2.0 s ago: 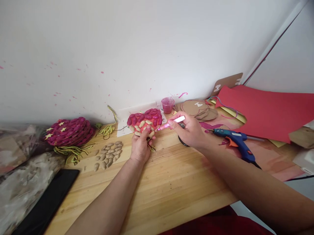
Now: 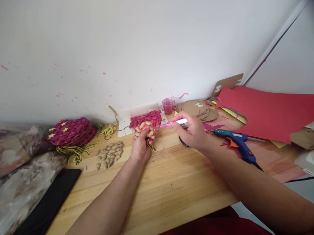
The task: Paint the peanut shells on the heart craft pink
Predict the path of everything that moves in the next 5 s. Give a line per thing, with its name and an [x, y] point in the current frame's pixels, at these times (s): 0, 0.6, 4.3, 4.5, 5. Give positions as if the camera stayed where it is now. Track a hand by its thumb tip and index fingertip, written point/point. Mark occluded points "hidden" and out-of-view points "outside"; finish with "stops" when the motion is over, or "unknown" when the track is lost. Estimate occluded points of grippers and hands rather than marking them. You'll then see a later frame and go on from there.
white and pink paintbrush: [173, 123] [170, 124] hidden [174, 103] [169, 101]
left hand: [151, 126]/[148, 128] [151, 125]/[148, 129] [155, 127]/[156, 133] [149, 124]/[147, 126] [149, 123]/[147, 126]

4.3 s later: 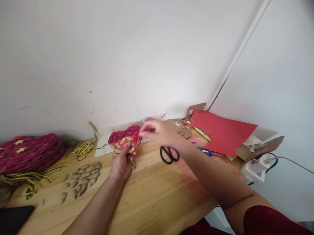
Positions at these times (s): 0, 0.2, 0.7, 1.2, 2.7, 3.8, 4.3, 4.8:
white and pink paintbrush: hidden [157, 122] [152, 119] [158, 115] [150, 142] [150, 143] [151, 143] [152, 141]
left hand: [138, 145]/[138, 151] [133, 142]/[129, 144] [133, 142]/[129, 144] [134, 142]/[132, 144] [137, 142]/[135, 145] [140, 144]/[138, 147] stops

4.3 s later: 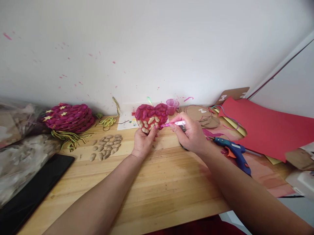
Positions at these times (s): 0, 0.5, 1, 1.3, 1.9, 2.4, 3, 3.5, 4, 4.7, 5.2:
white and pink paintbrush: [173, 124] [174, 122] [177, 121] [178, 119] [176, 120] [177, 119] [176, 120] [177, 120] [177, 119] [170, 126] [167, 128]
left hand: [161, 125]/[157, 131] [160, 125]/[157, 129] [160, 125]/[156, 129] [158, 124]/[156, 128] [159, 123]/[155, 126] [159, 123]/[154, 126] [159, 125]/[156, 127] [159, 125]/[155, 128] [159, 123]/[155, 126] [155, 121]/[151, 125] [154, 122]/[150, 125]
right hand: [171, 124]/[172, 125] [173, 122]/[173, 124] [176, 120]/[176, 121] [176, 118]/[177, 119] [176, 119]/[176, 120] [177, 117]/[177, 118] [176, 118]/[177, 119] [175, 119]/[176, 121] [175, 119]/[177, 121] [169, 126]/[169, 127] [166, 128]/[167, 129]

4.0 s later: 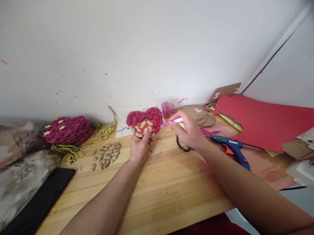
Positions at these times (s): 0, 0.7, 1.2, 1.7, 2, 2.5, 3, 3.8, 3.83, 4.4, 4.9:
white and pink paintbrush: [171, 122] [165, 130] [163, 132] [163, 131] [163, 131] [167, 126] stops
left hand: [155, 128]/[151, 130] [151, 126]/[148, 130] [150, 127]/[147, 130] [149, 127]/[146, 129] [149, 126]/[146, 129] [147, 126]/[145, 129] stops
right hand: [169, 122]/[171, 124] [164, 130]/[165, 131] [162, 132]/[163, 133] [162, 132]/[162, 133] [162, 131]/[162, 133] [166, 125]/[167, 126] stops

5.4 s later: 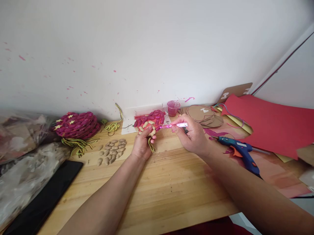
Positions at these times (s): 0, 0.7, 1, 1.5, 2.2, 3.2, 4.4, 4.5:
white and pink paintbrush: [173, 126] [174, 126] [173, 126] [177, 122] [178, 121] [178, 100] [180, 117] [178, 118]
right hand: [172, 126]/[173, 126] [173, 126]/[173, 127] [172, 127]/[173, 128] [175, 122]/[176, 123] [176, 120]/[178, 121] [176, 101]/[175, 101] [179, 112]/[181, 114] [177, 115]/[178, 117]

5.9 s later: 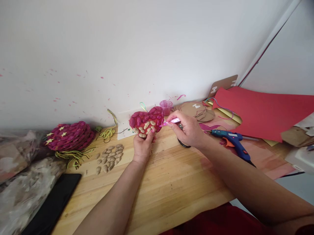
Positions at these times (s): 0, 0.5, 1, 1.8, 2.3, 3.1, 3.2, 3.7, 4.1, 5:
left hand: [155, 129]/[153, 131] [156, 128]/[153, 131] [153, 127]/[150, 128] [151, 127]/[147, 129] [150, 126]/[146, 130] [148, 126]/[146, 130] stops
right hand: [169, 123]/[167, 123] [169, 124]/[169, 125] [172, 119]/[173, 119] [172, 118]/[173, 120] [172, 117]/[173, 118] [171, 117]/[172, 118] [171, 117]/[173, 117] [169, 122]/[171, 122] [167, 124]/[170, 124] [169, 122]/[171, 121]

